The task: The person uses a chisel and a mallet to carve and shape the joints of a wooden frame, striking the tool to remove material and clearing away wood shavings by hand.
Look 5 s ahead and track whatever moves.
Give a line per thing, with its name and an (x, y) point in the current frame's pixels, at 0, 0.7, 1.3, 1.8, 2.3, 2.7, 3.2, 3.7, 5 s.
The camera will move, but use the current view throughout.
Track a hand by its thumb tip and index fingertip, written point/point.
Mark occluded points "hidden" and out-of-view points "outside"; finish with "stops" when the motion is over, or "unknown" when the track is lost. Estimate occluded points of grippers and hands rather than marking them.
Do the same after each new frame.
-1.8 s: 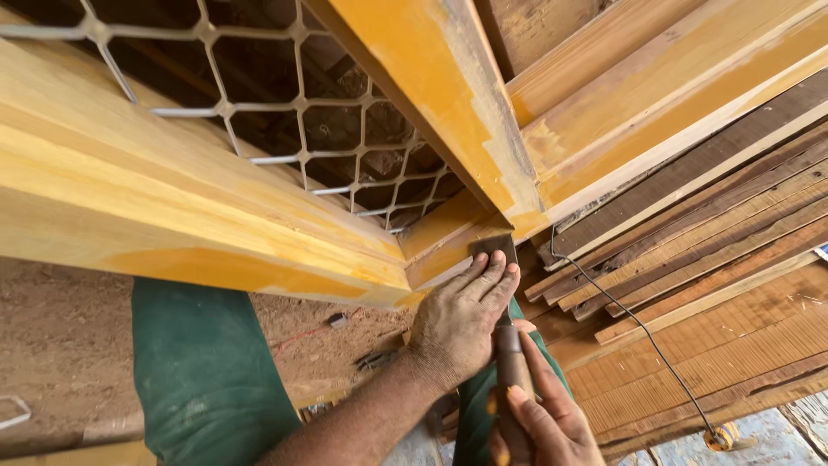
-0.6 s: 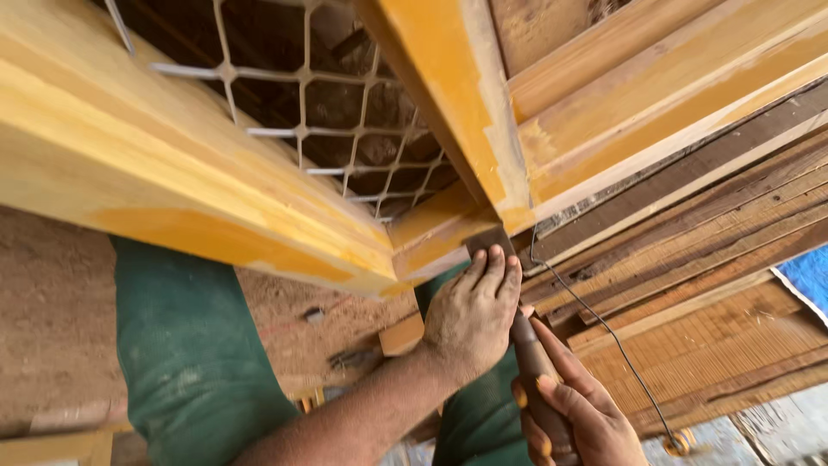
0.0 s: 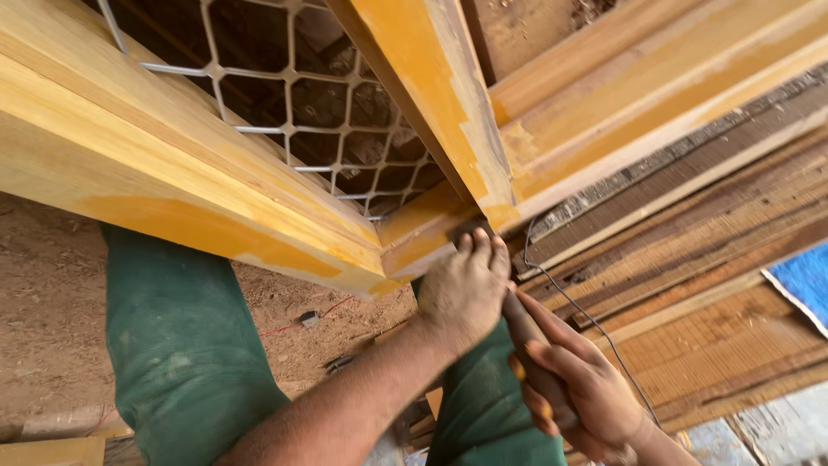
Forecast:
wide chisel with wooden handle: (512, 309) (506, 302) (500, 296) (503, 308) (547, 334) (518, 348) (488, 385) (529, 355) (232, 118)
left hand: (499, 271)/(493, 233) (504, 278)/(489, 236) (480, 258)/(476, 225) (457, 280)/(455, 246) (453, 212)/(465, 177) (454, 185)/(421, 180) (493, 314)/(465, 286) (444, 291)/(427, 236) unknown
right hand: (541, 342)/(519, 296) (534, 341)/(515, 299) (523, 322)/(509, 286) (518, 372)/(521, 312) (550, 383)/(563, 338) (528, 398)/(525, 345) (519, 416)/(497, 374) (552, 408)/(534, 355) (292, 228)/(289, 102)

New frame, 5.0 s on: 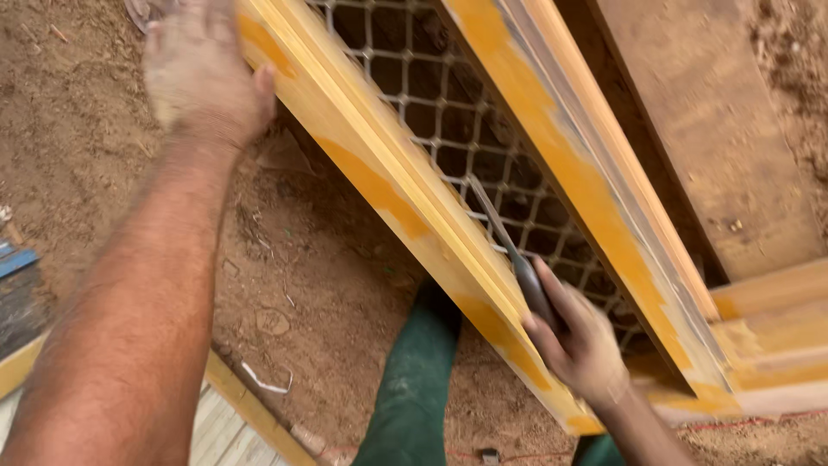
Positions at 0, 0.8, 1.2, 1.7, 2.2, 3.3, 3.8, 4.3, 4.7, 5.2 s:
wide chisel with wooden handle: (519, 265) (378, 76) (262, 117) (233, 59) (196, 176) outside outside outside outside outside
left hand: (271, 77)/(215, 9) outside outside outside outside/(339, 36) outside outside outside outside outside
right hand: (526, 323)/(547, 265) (375, 127)/(397, 80) (222, 189)/(277, 137) (171, 154)/(215, 55) (121, 233)/(193, 188) (221, 7)/outside outside outside (259, 10)/outside outside

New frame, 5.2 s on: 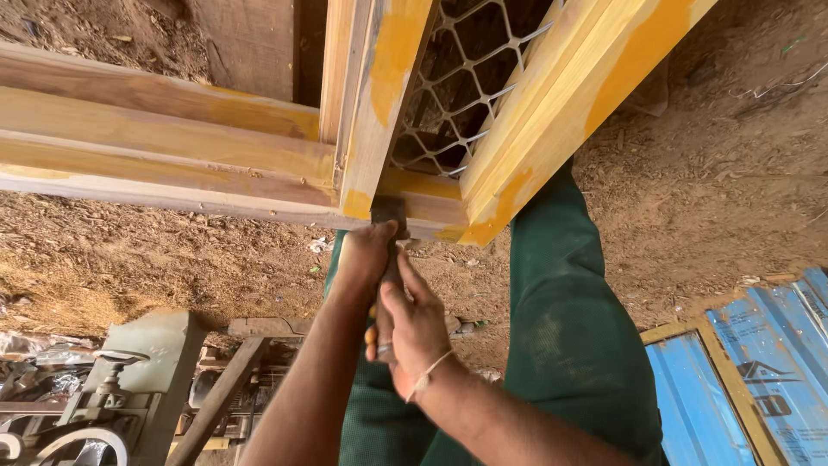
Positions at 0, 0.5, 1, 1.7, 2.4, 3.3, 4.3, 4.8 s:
wide chisel with wooden handle: (388, 272) (393, 278) (396, 275) (503, 303) (534, 319) (495, 312) (322, 307) (329, 107)
left hand: (388, 230)/(392, 251) (390, 242)/(393, 255) (405, 237)/(404, 254) (436, 254)/(442, 189) (468, 274)/(447, 207) (408, 273)/(407, 212) (362, 406)/(354, 369) (265, 11)/(303, 61)
right hand: (385, 289)/(393, 254) (387, 289)/(395, 255) (386, 310)/(406, 267) (500, 342)/(509, 294) (536, 366)/(541, 310) (492, 357)/(504, 302) (381, 365)/(375, 319) (353, 142)/(377, 151)

